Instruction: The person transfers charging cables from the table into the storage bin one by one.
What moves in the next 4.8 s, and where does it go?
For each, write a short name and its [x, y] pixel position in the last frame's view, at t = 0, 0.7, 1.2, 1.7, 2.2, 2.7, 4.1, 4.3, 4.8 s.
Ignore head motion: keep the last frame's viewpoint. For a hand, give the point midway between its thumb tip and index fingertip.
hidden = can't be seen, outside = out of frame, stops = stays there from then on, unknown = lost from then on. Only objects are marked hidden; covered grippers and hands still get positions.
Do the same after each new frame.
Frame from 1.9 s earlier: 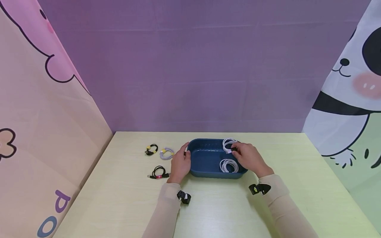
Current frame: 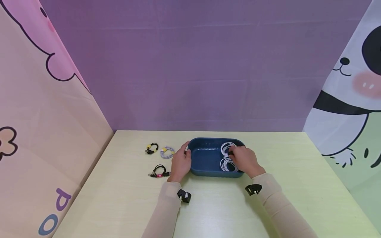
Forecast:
right hand: [223, 153] [223, 155] [224, 156] [224, 156] [225, 152] [236, 145] [237, 152] stops

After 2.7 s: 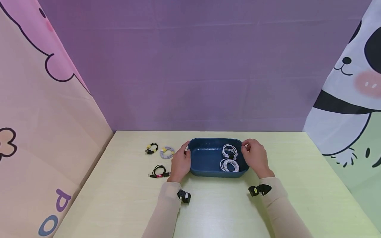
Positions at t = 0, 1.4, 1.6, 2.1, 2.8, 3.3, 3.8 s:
left hand: [185, 145] [184, 145] [185, 145] [184, 145] [175, 145] [158, 155] [155, 166]
right hand: [236, 145] [237, 152] stops

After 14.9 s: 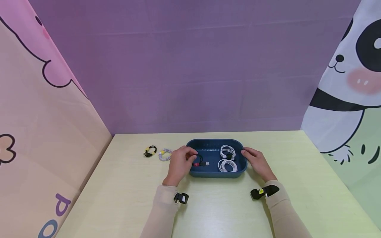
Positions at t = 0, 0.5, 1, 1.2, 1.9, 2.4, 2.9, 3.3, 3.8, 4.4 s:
black coiled cable with red tie: [198, 161] [199, 162] [200, 164] [200, 164] [201, 166] stops
left hand: [191, 154] [193, 155] [195, 157] [195, 158] [196, 160] stops

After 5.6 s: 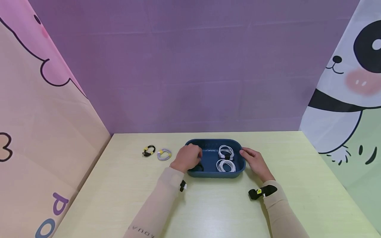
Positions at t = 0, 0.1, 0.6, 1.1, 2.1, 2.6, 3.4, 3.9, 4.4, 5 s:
left hand: [195, 156] [194, 154] [169, 144] [164, 153] [166, 157] [166, 158] [166, 159] [165, 156] [166, 154] [167, 153]

